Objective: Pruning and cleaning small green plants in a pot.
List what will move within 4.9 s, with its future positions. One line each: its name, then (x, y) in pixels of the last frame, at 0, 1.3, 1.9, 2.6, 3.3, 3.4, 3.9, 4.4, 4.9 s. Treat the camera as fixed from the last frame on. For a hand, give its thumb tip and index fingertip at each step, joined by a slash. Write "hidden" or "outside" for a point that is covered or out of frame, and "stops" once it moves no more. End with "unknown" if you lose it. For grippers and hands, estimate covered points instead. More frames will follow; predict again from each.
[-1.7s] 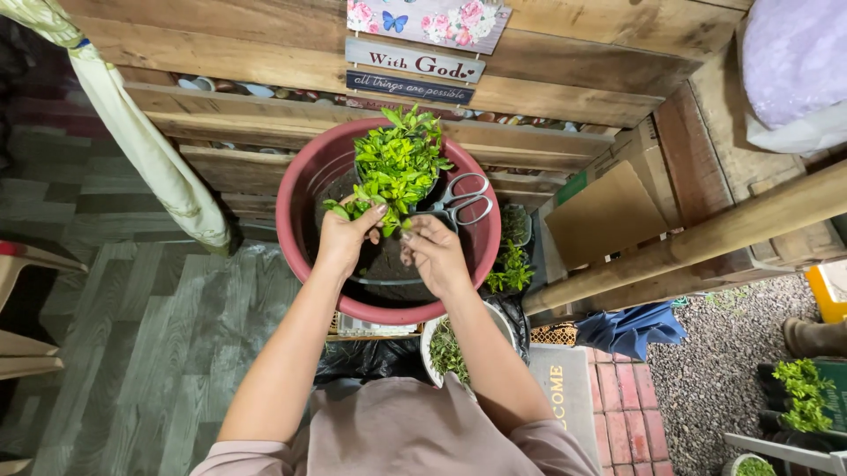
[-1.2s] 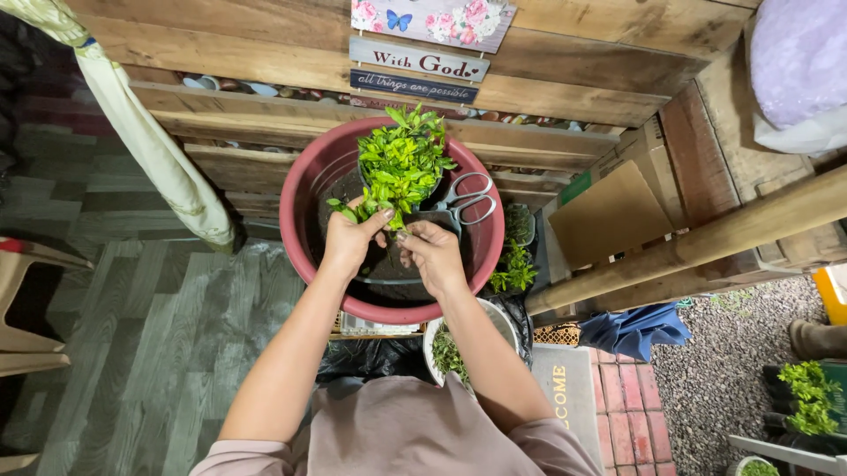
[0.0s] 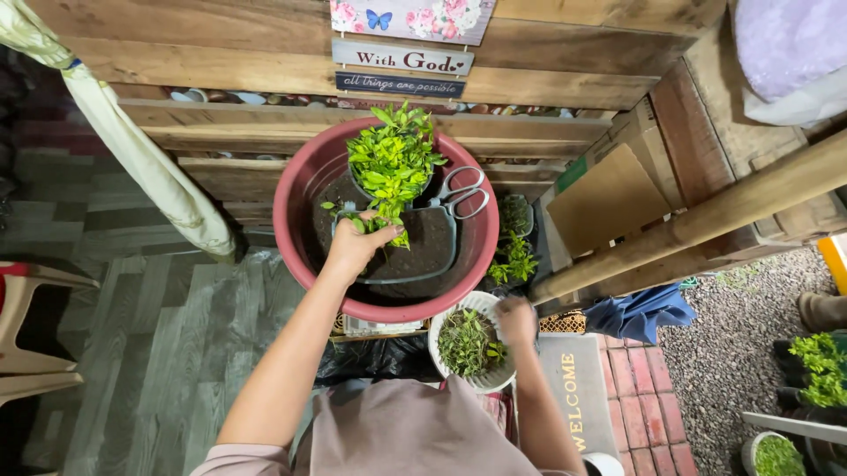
leafy green cutting bunch: (383, 221) (316, 197) (371, 216) (383, 225) (355, 209) (353, 209) (363, 206) (386, 203) (390, 207)
left hand: (399, 230)/(394, 226) (333, 189)/(328, 193) (386, 221)/(387, 220) (395, 236)/(391, 234) (332, 192)/(365, 192) (328, 195)/(364, 188) (354, 201)/(354, 195) (364, 196)/(365, 191) (367, 211)/(363, 209)
right hand: (496, 308)/(500, 304) (372, 256)/(365, 250) (482, 280)/(482, 273) (506, 305)/(509, 300) (402, 222)/(402, 216) (408, 221)/(407, 216) (400, 225)/(389, 216) (401, 220)/(393, 208) (397, 228)/(398, 219)

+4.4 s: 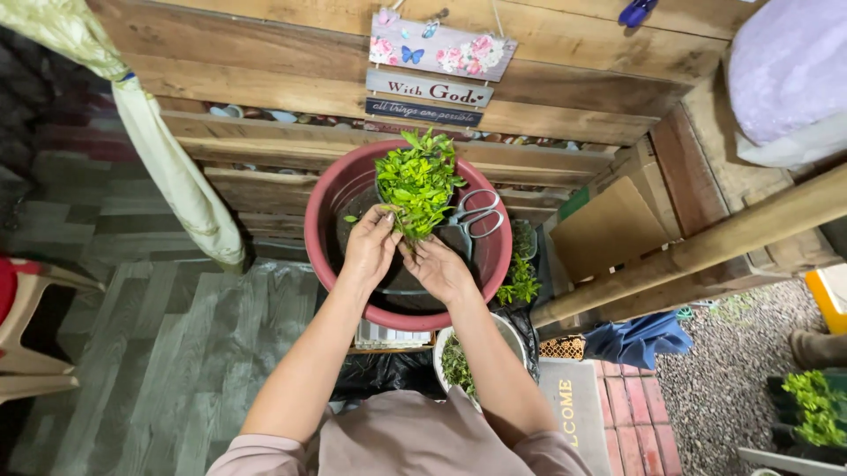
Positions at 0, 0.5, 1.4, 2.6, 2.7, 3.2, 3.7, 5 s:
leafy green cutting bunch: (410, 223) (411, 226) (452, 231) (432, 244) (431, 245) (422, 244) (392, 251) (391, 256)
small green sprig: hidden hidden (385, 225) (386, 245) (387, 245) hidden hidden hidden
left hand: (391, 215)/(392, 211) (392, 230)/(388, 227) (375, 222)/(373, 212) (370, 241)/(379, 237) (370, 241)/(380, 237) (387, 245)/(381, 225) (386, 263)/(390, 253) (371, 257)/(380, 253)
right hand: (422, 240)/(415, 228) (418, 247)/(420, 239) (446, 248)/(447, 242) (431, 263)/(433, 260) (430, 264)/(432, 262) (426, 266)/(424, 261) (396, 271)/(392, 266) (414, 264)/(410, 261)

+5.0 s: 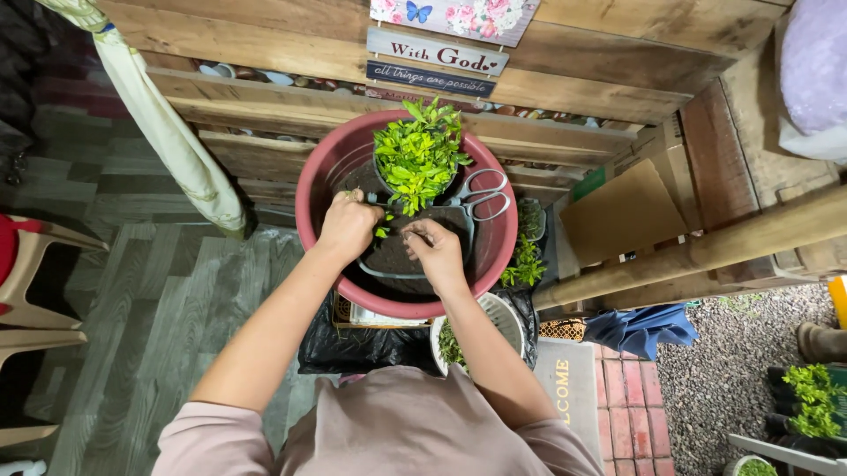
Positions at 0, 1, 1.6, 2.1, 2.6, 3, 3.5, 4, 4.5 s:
left hand: (364, 226)/(373, 222) (368, 234)/(359, 209) (360, 228)/(358, 216) (363, 229)/(365, 221) (343, 213)/(352, 198) (346, 217)/(358, 203) (363, 227)/(381, 208) (361, 226)/(372, 209) (407, 179)/(387, 171)
right hand: (407, 236)/(403, 232) (417, 248)/(393, 215) (401, 235)/(391, 230) (412, 249)/(382, 229) (403, 254)/(379, 232) (390, 248)/(367, 230) (415, 240)/(396, 217) (403, 239)/(399, 224) (436, 222)/(440, 216)

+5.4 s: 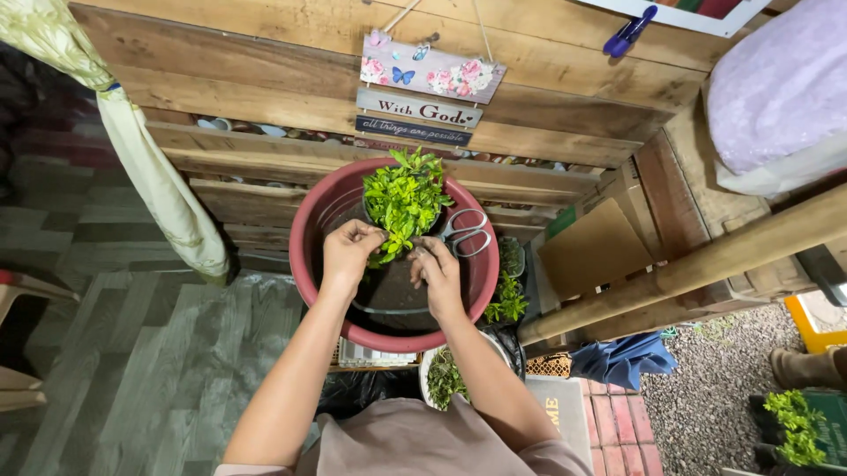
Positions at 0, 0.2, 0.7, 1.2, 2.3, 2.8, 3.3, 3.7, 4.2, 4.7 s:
green leafy cutting: (394, 245) (394, 248) (386, 246) (386, 256) (392, 244) (369, 247) (350, 236) (353, 255) (371, 265) (373, 265)
left hand: (383, 234)/(378, 238) (385, 241)/(381, 242) (389, 246)/(388, 242) (393, 254)/(393, 251) (398, 261)/(393, 263) (384, 254)/(386, 247) (361, 249)/(353, 237) (350, 277)/(357, 264) (354, 270)/(367, 267) (361, 276)/(369, 274)
right hand: (421, 251)/(412, 242) (409, 255)/(408, 252) (412, 259)/(408, 252) (406, 257)/(405, 263) (401, 260)/(404, 257) (393, 266)/(398, 264) (403, 260)/(401, 256) (405, 261)/(402, 255) (403, 264)/(399, 260) (403, 266)/(401, 262)

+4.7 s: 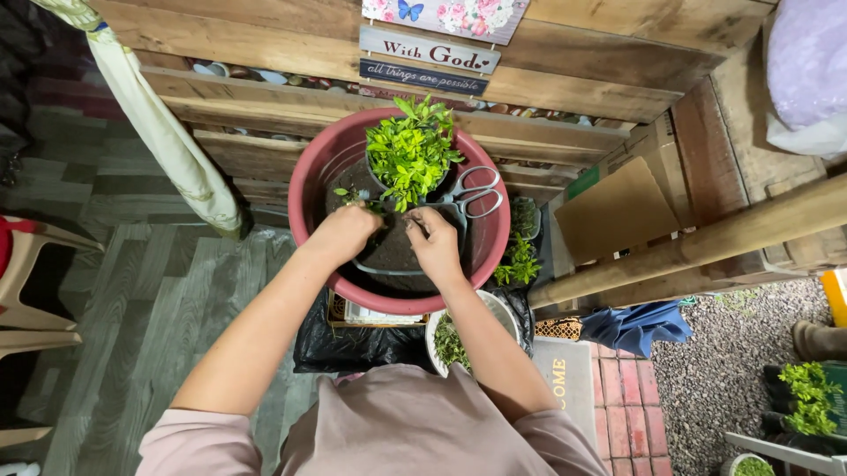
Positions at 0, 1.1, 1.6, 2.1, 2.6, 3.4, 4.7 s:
green leafy cutting: (375, 219) hidden hidden (367, 237) stops
thin-stemmed green cutting: hidden hidden hidden hidden hidden (388, 139) (387, 196)
left hand: (363, 231)/(373, 229) (361, 234)/(360, 236) (363, 237)/(362, 238) (367, 208)/(358, 206) (418, 138)/(404, 120) (380, 133)/(379, 134) (395, 200)/(394, 184)
right hand: (407, 223)/(405, 218) (398, 256)/(384, 241) (396, 267)/(375, 254) (394, 248)/(397, 242) (398, 232)/(405, 233) (417, 215)/(417, 214) (408, 215)/(408, 214)

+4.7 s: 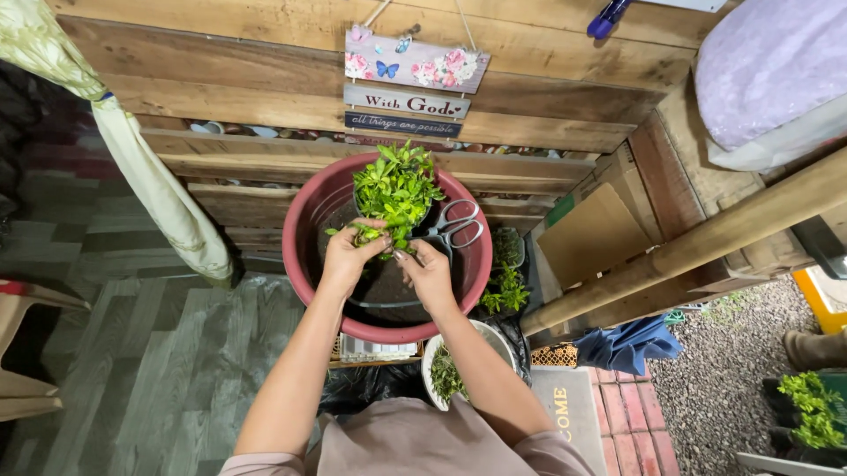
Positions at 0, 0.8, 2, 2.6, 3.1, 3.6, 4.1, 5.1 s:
thin-stemmed green cutting: (377, 238) (361, 238) (380, 244) (393, 253) (388, 257) (355, 236) (366, 271) (369, 280)
left hand: (385, 241)/(383, 226) (375, 233)/(369, 234) (387, 240)/(378, 237) (391, 249)/(389, 242) (396, 255)/(392, 251) (358, 243)/(358, 233) (354, 276)/(354, 267) (353, 281)/(354, 277)
right hand: (398, 254)/(398, 253) (394, 257)/(390, 260) (405, 249)/(402, 248) (418, 258)/(417, 257) (488, 333)/(487, 333) (485, 370)/(487, 365) (499, 341)/(507, 327) (430, 295)/(425, 287)

